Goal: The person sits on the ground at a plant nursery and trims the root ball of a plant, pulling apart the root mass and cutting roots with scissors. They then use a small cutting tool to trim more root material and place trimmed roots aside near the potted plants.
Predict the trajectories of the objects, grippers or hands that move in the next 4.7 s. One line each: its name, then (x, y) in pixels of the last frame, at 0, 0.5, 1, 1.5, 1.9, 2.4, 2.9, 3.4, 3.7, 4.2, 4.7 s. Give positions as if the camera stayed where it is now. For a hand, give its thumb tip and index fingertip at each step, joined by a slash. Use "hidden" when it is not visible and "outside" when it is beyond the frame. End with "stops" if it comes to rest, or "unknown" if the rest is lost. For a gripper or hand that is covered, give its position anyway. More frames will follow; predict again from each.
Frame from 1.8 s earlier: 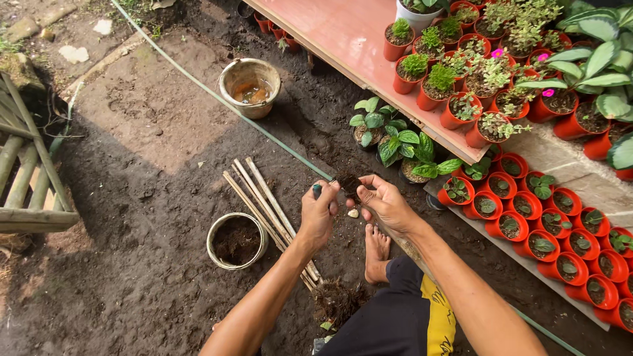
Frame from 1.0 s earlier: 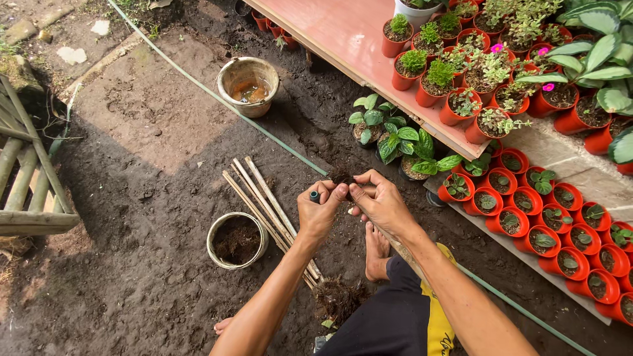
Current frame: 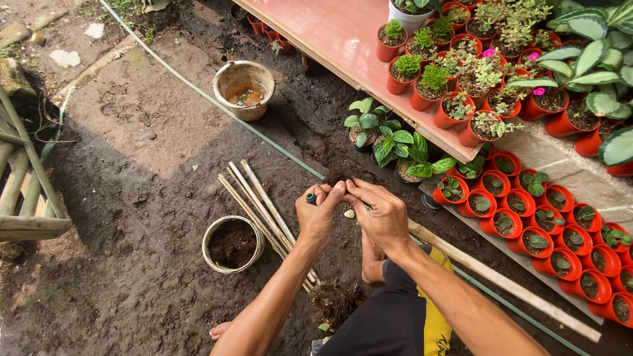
bamboo stick with brown fiber on its end: (460, 257) (468, 248) (474, 207) (487, 201) (481, 197) (488, 196) (484, 201) (484, 210) (487, 205) (488, 212) (483, 204)
green thread spool: (311, 199) (322, 214) (346, 196) (331, 226) (321, 166) (356, 225) (317, 153) (348, 228) (362, 209) (330, 193) (344, 164)
left hand: (340, 186)/(323, 203) (336, 198)/(336, 215) (339, 195)/(322, 191) (359, 213)/(342, 231) (342, 182)/(315, 174) (364, 212)/(355, 220) (344, 170)/(326, 169) (365, 220)/(353, 231) (357, 200)/(351, 199) (357, 190)/(341, 203) (348, 173)/(336, 166)
right hand: (349, 197)/(349, 184) (355, 181)/(357, 171) (356, 221)/(353, 209) (373, 184)/(375, 170) (359, 210)/(363, 199) (374, 172)/(374, 159) (360, 203)/(363, 191) (367, 189)/(368, 174) (374, 195)/(368, 185) (369, 176)/(373, 162) (366, 199)/(357, 192)

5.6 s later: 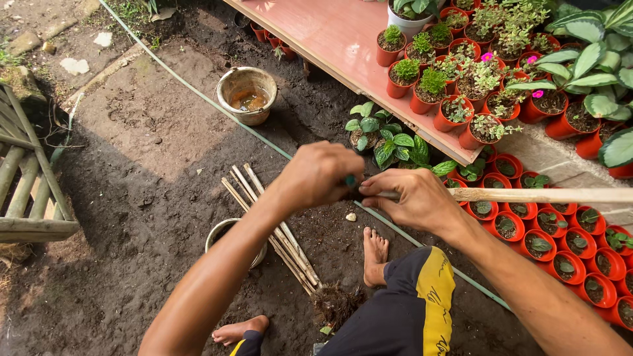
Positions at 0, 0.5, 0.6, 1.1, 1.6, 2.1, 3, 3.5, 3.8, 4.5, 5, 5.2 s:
bamboo stick with brown fiber on its end: (485, 195) (492, 192) (491, 191) (483, 192) (485, 171) (493, 179) (488, 175) (488, 188) (488, 177) (476, 196) (425, 239) (429, 257)
green thread spool: (349, 181) (338, 220) (357, 225) (319, 188) (360, 159) (357, 205) (368, 207) (335, 199) (355, 188) (319, 173) (339, 225) (355, 214)
left hand: (354, 177)/(344, 175) (369, 204)/(355, 221) (367, 208)/(358, 217) (351, 182)/(336, 200) (348, 160)/(345, 156) (374, 211)/(359, 211) (359, 190)/(360, 200) (363, 190)/(349, 200) (354, 181)/(350, 180) (336, 181)/(318, 177) (358, 213)/(344, 222) (356, 194)/(348, 195)
right hand: (369, 202)/(367, 190) (376, 173)/(379, 161) (377, 178)/(381, 168) (367, 180)/(367, 173) (371, 183)/(367, 174) (380, 157)/(380, 141) (375, 168)/(377, 156) (370, 175)/(373, 158) (368, 197)/(369, 188) (364, 215)/(369, 206) (369, 188)/(376, 162) (358, 201)/(358, 176)

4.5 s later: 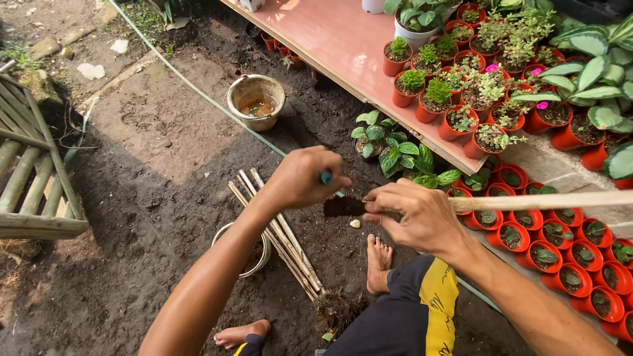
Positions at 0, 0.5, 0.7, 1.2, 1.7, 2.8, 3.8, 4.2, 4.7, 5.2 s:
bamboo stick with brown fiber on its end: (480, 204) (429, 245) (433, 263) (429, 253) (462, 269) (419, 261) (423, 258) (419, 261) (430, 253) (425, 257)
green thread spool: (325, 178) (344, 229) (360, 219) (340, 221) (324, 166) (351, 219) (378, 236) (319, 141) (390, 247) (331, 150)
left hand: (342, 186)/(325, 181) (363, 218)/(349, 226) (361, 199)/(353, 199) (365, 219)/(345, 225) (352, 175)/(328, 179) (367, 211)/(352, 219) (372, 211)/(369, 219) (360, 157)/(328, 159) (390, 224)/(383, 223) (366, 157)/(336, 166)
right hand: (369, 219)/(374, 211) (374, 194)/(382, 169) (363, 206)/(364, 182) (369, 193)/(375, 167) (367, 212)/(363, 184) (376, 179)/(381, 156) (377, 180)/(388, 157) (363, 205)/(371, 173) (390, 171)/(388, 154) (388, 185)/(369, 173)

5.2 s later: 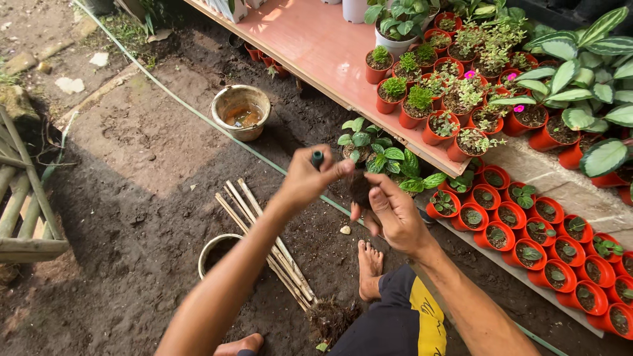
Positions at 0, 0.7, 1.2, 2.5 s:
green thread spool: (316, 158) (337, 223) (349, 169) (310, 160)
left hand: (352, 164)/(322, 175) (362, 211)/(344, 227) (359, 151)/(345, 156) (341, 173)/(314, 176)
right hand: (374, 192)/(355, 181) (365, 184)/(369, 161) (355, 196)/(358, 172) (357, 206)/(356, 182)

